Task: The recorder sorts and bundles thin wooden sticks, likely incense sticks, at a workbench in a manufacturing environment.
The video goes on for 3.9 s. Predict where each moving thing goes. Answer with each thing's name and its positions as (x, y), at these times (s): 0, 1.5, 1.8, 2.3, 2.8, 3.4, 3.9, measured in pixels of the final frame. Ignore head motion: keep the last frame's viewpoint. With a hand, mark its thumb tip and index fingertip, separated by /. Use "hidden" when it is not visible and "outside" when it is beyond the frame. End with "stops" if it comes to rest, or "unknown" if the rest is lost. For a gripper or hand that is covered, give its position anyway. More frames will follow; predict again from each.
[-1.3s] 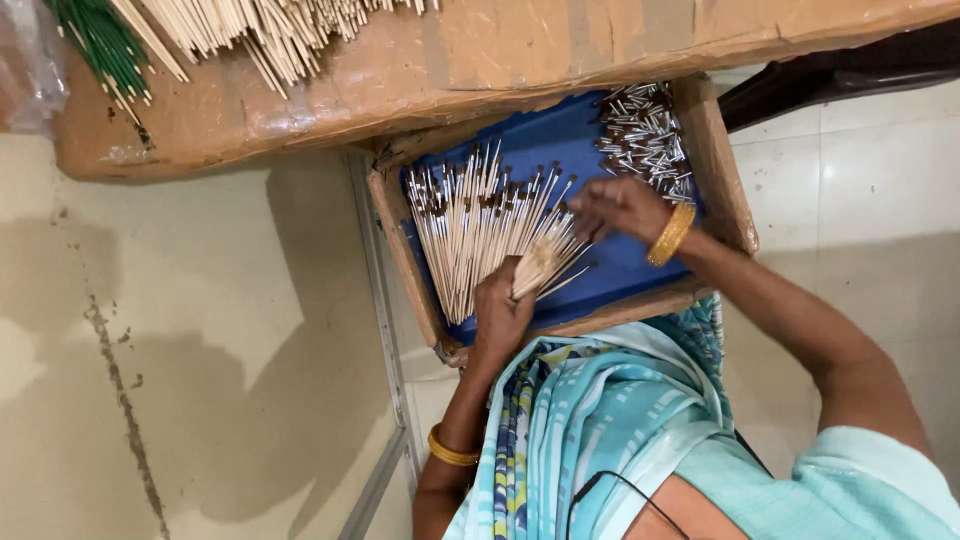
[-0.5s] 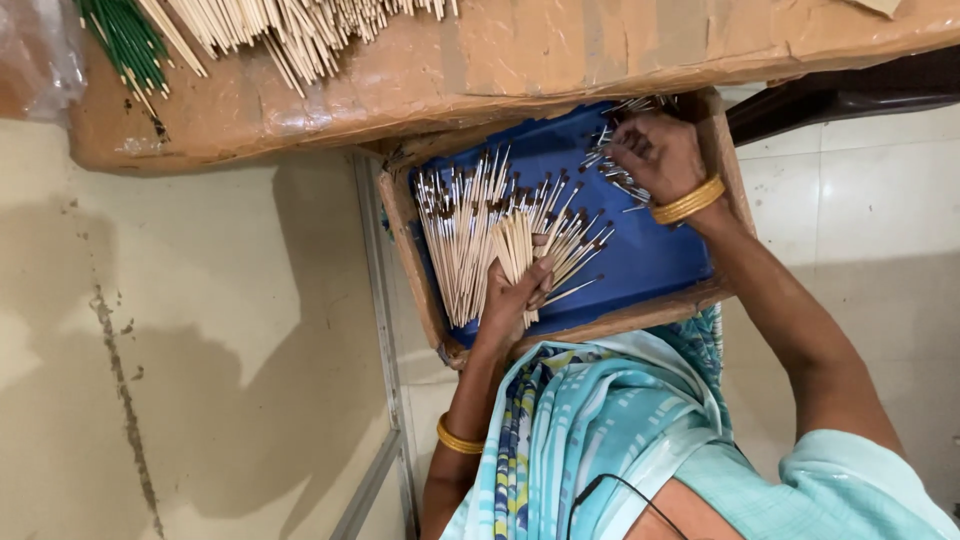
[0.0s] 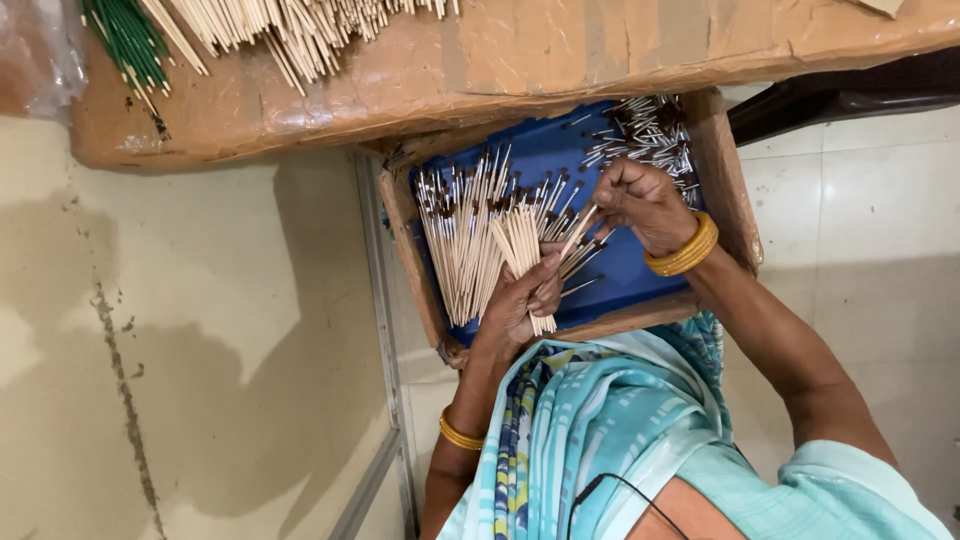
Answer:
wooden brush stick: hidden (565, 231) (570, 235) (576, 254) hidden hidden hidden
left hand: (552, 259)/(564, 245) (551, 261)/(548, 259) (553, 265)/(549, 258) (551, 277)/(556, 279) (512, 283)/(510, 256) (537, 264)/(548, 247) (552, 268)/(556, 254)
right hand: (606, 189)/(605, 196) (597, 187)/(589, 191) (600, 191)/(592, 193) (601, 222)/(596, 220) (585, 173)/(591, 162) (586, 190)/(583, 195) (585, 212)/(585, 219)

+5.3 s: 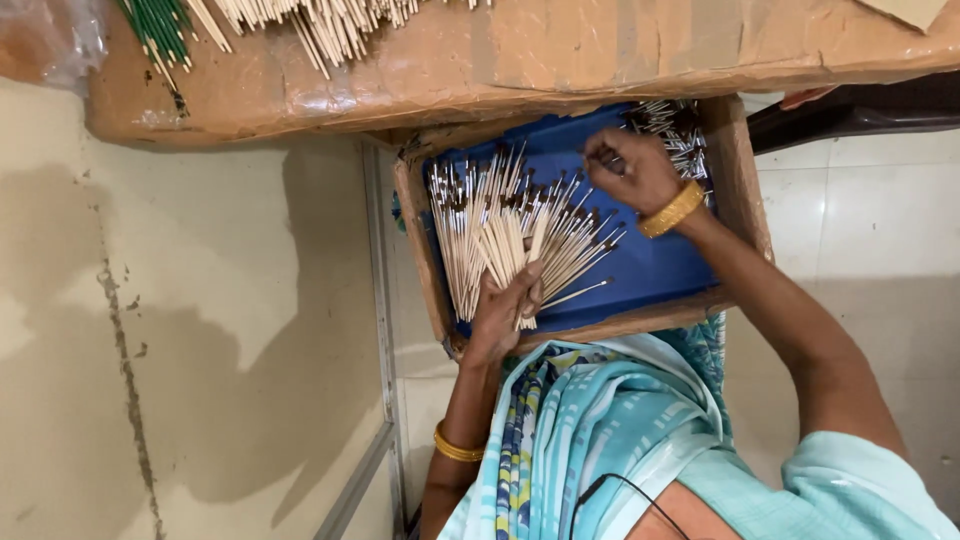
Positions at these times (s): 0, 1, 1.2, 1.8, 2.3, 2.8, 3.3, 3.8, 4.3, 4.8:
bundle of wooden sticks: (509, 260) (540, 267) (519, 267) (524, 256) (554, 272) (495, 271) (521, 260) (533, 269) (503, 274) (512, 263)
left hand: (536, 266)/(539, 255) (535, 284)/(534, 259) (524, 281)/(515, 258) (550, 261)/(560, 248) (553, 278)/(556, 255) (510, 279)/(520, 271) (551, 270)/(543, 276) (552, 277)/(556, 276) (514, 283)/(519, 267) (540, 269)/(546, 252)
right hand: (591, 168)/(591, 159) (590, 211)/(589, 221) (613, 164)/(613, 156) (601, 188)/(598, 192) (585, 208)/(588, 215) (613, 147)/(622, 154) (592, 200)/(593, 203) (581, 214)/(584, 220) (616, 156)/(620, 159) (582, 195)/(579, 194)

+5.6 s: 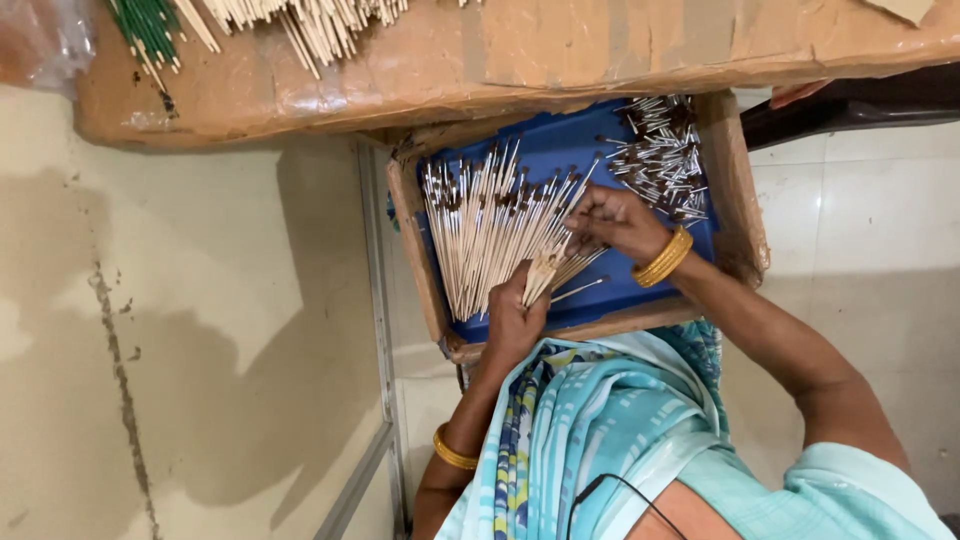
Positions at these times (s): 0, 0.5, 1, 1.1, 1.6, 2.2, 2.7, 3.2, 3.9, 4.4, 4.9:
bundle of wooden sticks: (538, 279) (498, 264) (513, 256) (515, 255) (514, 255) (550, 279) (508, 265) (512, 258) (521, 256) (520, 279) (518, 259)
left hand: (545, 287)/(545, 263) (515, 277)/(522, 275) (544, 268)/(539, 271) (546, 267)/(542, 276) (551, 270)/(552, 259) (537, 297)/(537, 270) (525, 269)/(506, 249) (538, 265)/(532, 245) (557, 264)/(565, 253) (520, 285)/(520, 259) (538, 270)/(543, 270)
right hand: (574, 222)/(578, 225) (611, 150)/(613, 149) (590, 196)/(587, 195) (595, 192)/(593, 196) (598, 199)/(599, 203) (588, 222)/(590, 231) (616, 156)/(618, 151) (615, 154)/(616, 150) (596, 203)/(598, 203) (631, 174)/(630, 162) (613, 164)/(602, 157)

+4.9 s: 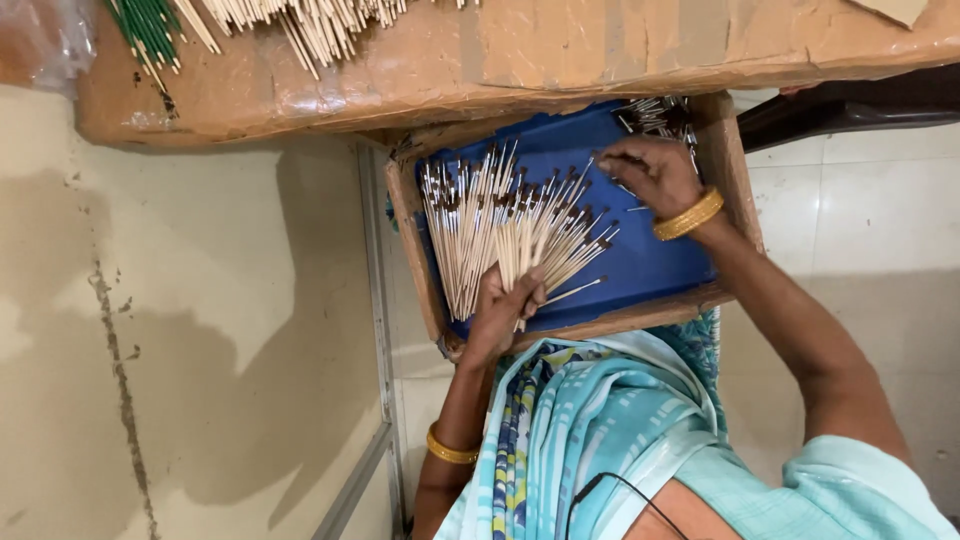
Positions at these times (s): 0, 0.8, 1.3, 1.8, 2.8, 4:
bundle of wooden sticks: (519, 260) (562, 276) (502, 269) (524, 254) (522, 258) (488, 247)
left hand: (539, 271)/(543, 271) (557, 284)/(563, 246) (518, 280)/(524, 270) (554, 266)/(558, 248) (559, 270)/(558, 263) (501, 254)/(505, 240)
right hand: (612, 166)/(602, 159) (590, 213)/(595, 221) (623, 161)/(622, 154) (607, 173)/(604, 164) (601, 219)/(600, 216) (540, 201)/(528, 193)

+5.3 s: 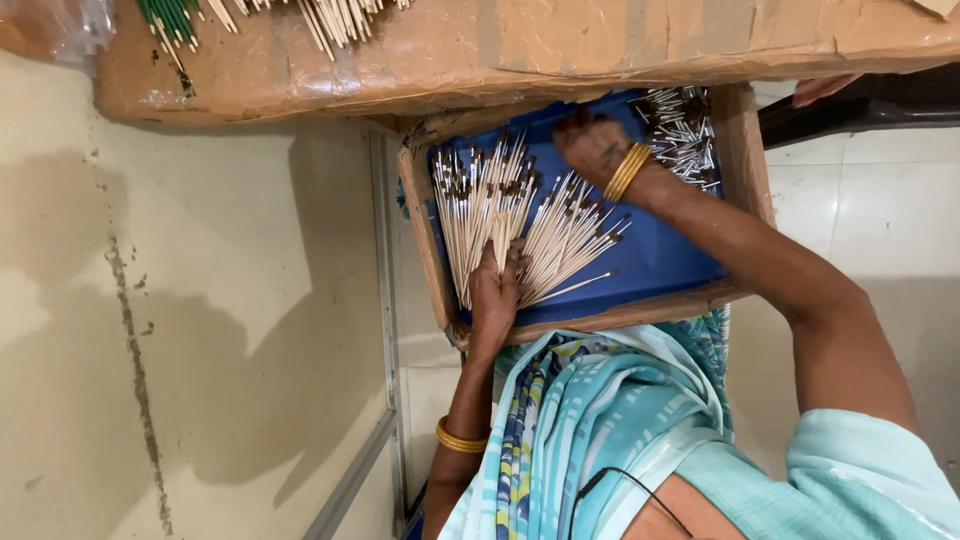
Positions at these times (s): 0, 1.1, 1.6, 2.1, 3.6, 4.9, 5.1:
bundle of wooden sticks: (501, 245) (540, 246) (564, 266) (525, 257) (523, 257) (535, 257) (564, 264)
left hand: (514, 249)/(516, 236) (565, 258)/(578, 244) (549, 288)/(552, 250) (542, 265)/(552, 261) (537, 267)/(544, 272) (568, 269)/(577, 253) (569, 281)/(573, 256)
right hand: (575, 150)/(570, 143) (622, 189)/(620, 192) (595, 216)/(599, 225) (592, 185)/(595, 178) (634, 171)/(633, 160) (616, 210)/(618, 214) (601, 219)/(607, 223)

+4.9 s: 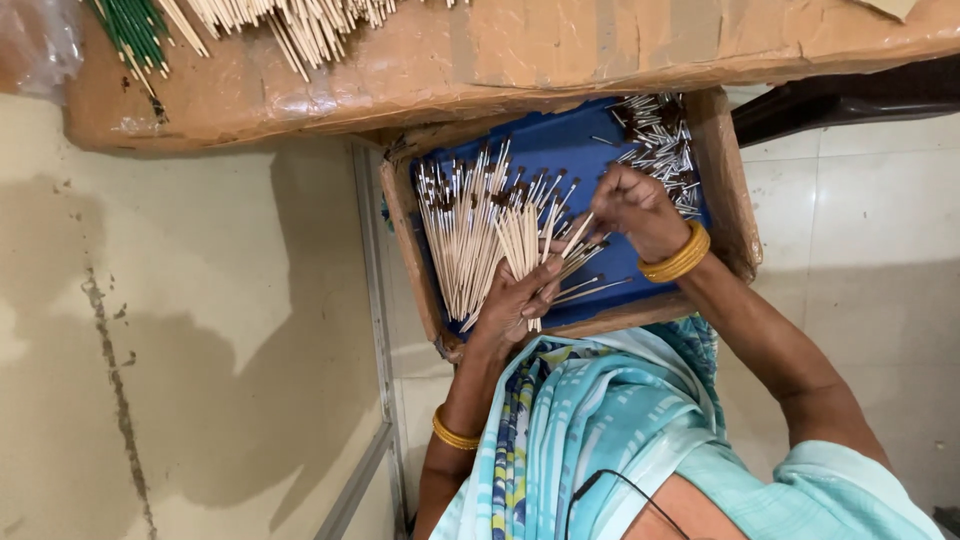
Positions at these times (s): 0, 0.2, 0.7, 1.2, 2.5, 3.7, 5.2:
bundle of wooden sticks: (522, 252) (551, 259) (509, 261) (519, 255) (518, 257) (523, 262) (525, 254)
left hand: (555, 263)/(564, 247) (557, 276)/(560, 250) (520, 276)/(527, 266) (546, 263)/(558, 248) (542, 268)/(546, 272) (518, 280)/(514, 245) (554, 267)/(560, 249)
right hand: (601, 203)/(603, 206) (587, 212)/(593, 216) (598, 151)/(602, 147) (597, 191)/(595, 194) (591, 184)/(592, 178) (597, 163)/(601, 158) (591, 208)/(588, 208)

